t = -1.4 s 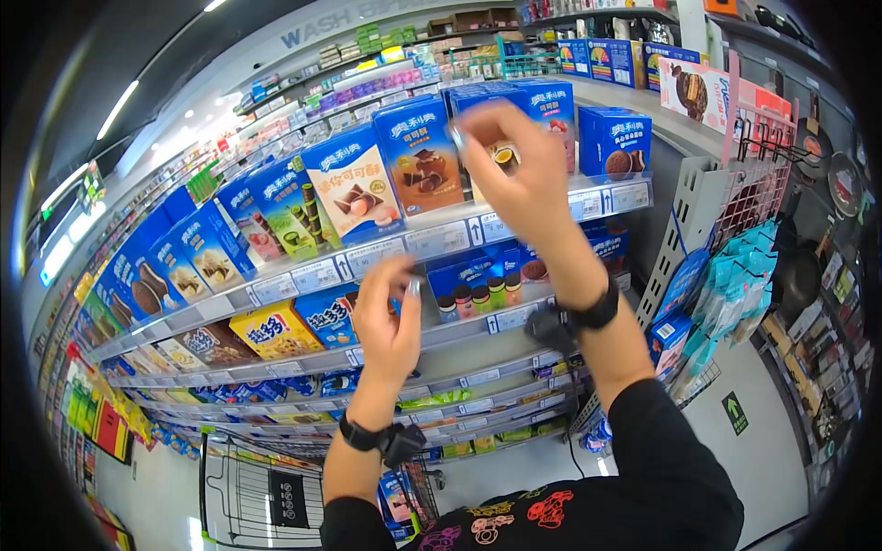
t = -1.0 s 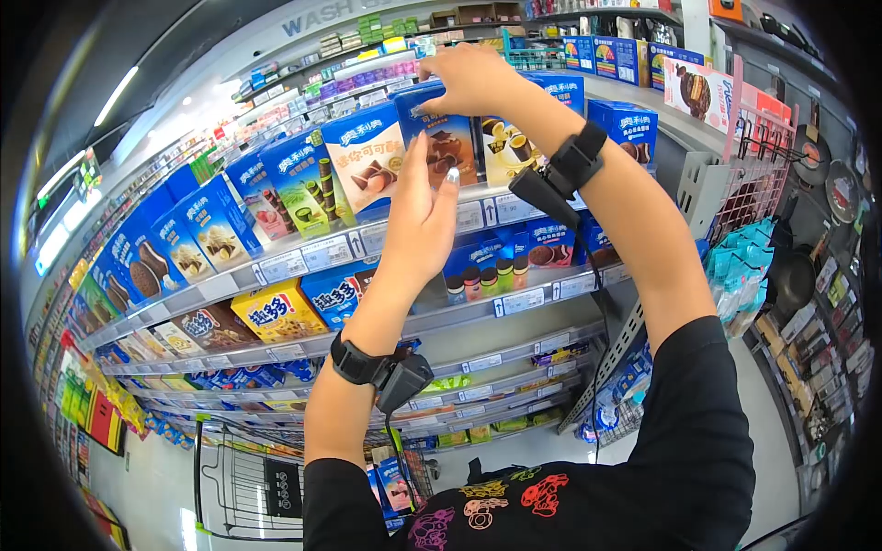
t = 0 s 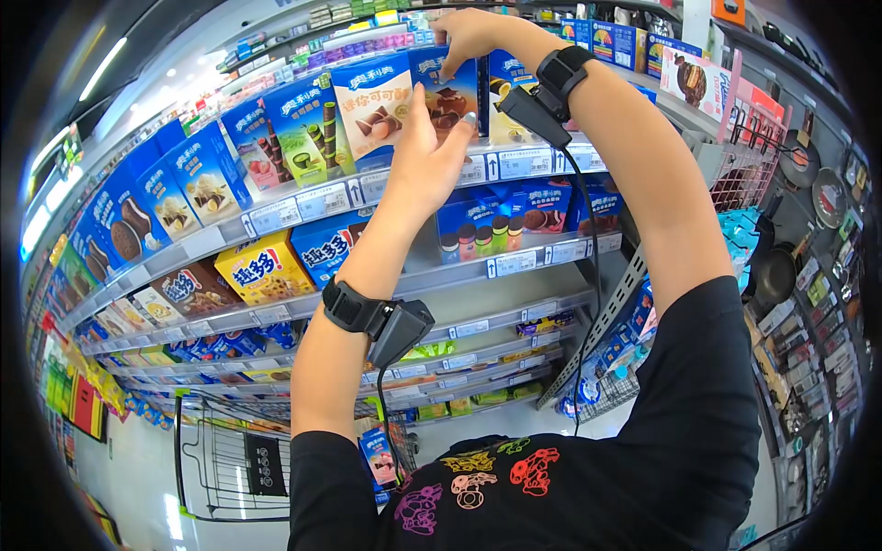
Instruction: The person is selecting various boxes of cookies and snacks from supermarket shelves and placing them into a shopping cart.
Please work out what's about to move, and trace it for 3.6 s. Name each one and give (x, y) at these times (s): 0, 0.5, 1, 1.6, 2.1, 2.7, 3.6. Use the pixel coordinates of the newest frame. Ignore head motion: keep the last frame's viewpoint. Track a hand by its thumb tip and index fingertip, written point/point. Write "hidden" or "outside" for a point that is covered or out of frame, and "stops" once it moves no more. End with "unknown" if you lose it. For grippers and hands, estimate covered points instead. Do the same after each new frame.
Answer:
blue and brown chocolate Oreo box: (446, 91) (443, 37) (496, 35) (371, 366) (328, 487) hidden hidden
left hand: (461, 122)/(418, 87) (461, 104)/(430, 86) (452, 76)/(444, 56) (368, 416)/(319, 393) (304, 489)/(299, 490) (328, 426)/(324, 414) (491, 59)/(503, 68)
right hand: (451, 77)/(445, 43) (446, 8)/outside (534, 3)/outside (405, 378)/(417, 343) (344, 490)/(354, 480) (361, 474)/(356, 464) (561, 69)/(545, 73)

